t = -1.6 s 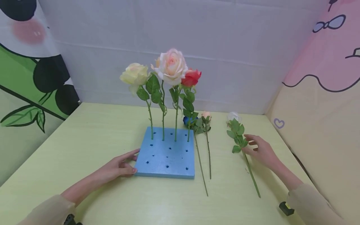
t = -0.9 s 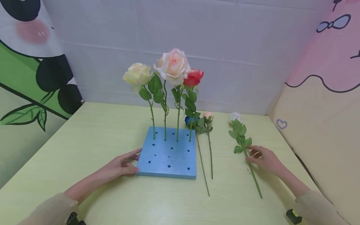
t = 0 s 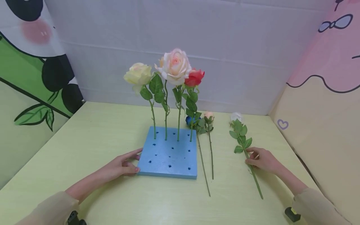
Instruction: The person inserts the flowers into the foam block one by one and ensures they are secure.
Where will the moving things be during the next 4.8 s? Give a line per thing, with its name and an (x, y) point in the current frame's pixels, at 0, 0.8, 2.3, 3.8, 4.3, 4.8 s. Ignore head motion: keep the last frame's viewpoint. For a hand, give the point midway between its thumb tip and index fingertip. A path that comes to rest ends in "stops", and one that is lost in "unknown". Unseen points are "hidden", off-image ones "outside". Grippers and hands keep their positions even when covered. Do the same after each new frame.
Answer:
white rose: (244, 146) (242, 144) (243, 105) (202, 90) (172, 99) (161, 102)
right hand: (240, 156) (241, 152) (235, 123) (190, 118) (165, 126) (154, 125)

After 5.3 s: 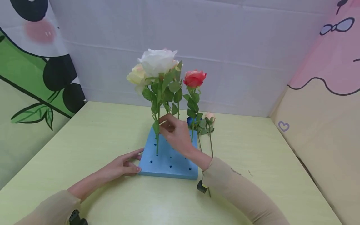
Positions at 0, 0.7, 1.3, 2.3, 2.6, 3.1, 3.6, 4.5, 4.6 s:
white rose: (159, 104) (158, 104) (156, 105) (154, 109) stops
right hand: (153, 125) (152, 126) (151, 127) (151, 132) (150, 133) (149, 133) (149, 133) (167, 129) (171, 129)

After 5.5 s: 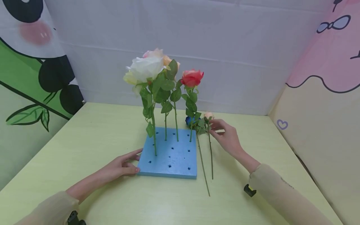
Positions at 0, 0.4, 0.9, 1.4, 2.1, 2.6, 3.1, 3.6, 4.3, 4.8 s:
small peach rose: (210, 142) (210, 142) (210, 142) (211, 143) (217, 141) (220, 139) (221, 124) (224, 111) (210, 104) (192, 104)
right hand: (204, 126) (206, 131) (205, 137) (204, 140) (209, 139) (212, 137) (215, 123) (218, 117) (203, 116) (186, 118)

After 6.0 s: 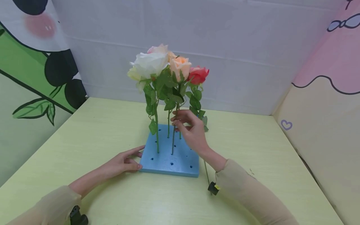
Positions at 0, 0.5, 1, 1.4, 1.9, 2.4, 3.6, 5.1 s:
right hand: (169, 118) (168, 119) (168, 121) (168, 124) (166, 126) (166, 125) (169, 123) (197, 136)

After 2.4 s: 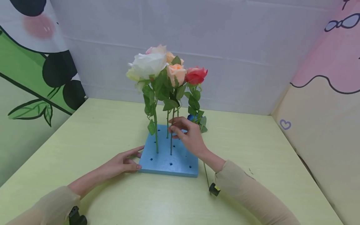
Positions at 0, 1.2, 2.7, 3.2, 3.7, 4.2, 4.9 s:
blue rose: (205, 166) (205, 166) (205, 166) (205, 166) (201, 149) (200, 149) (209, 138)
right hand: (165, 126) (168, 123) (196, 136) (197, 139) (195, 142) (196, 143) (203, 136)

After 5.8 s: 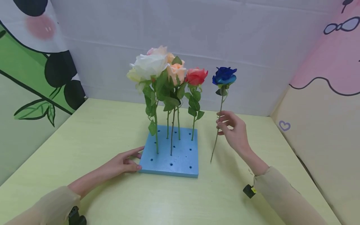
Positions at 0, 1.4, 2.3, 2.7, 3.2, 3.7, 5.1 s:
blue rose: (220, 113) (198, 109) (196, 110) (195, 110) (194, 111) (194, 113) (191, 115)
right hand: (212, 118) (190, 119) (187, 120) (186, 120) (185, 122) (185, 123) (183, 128)

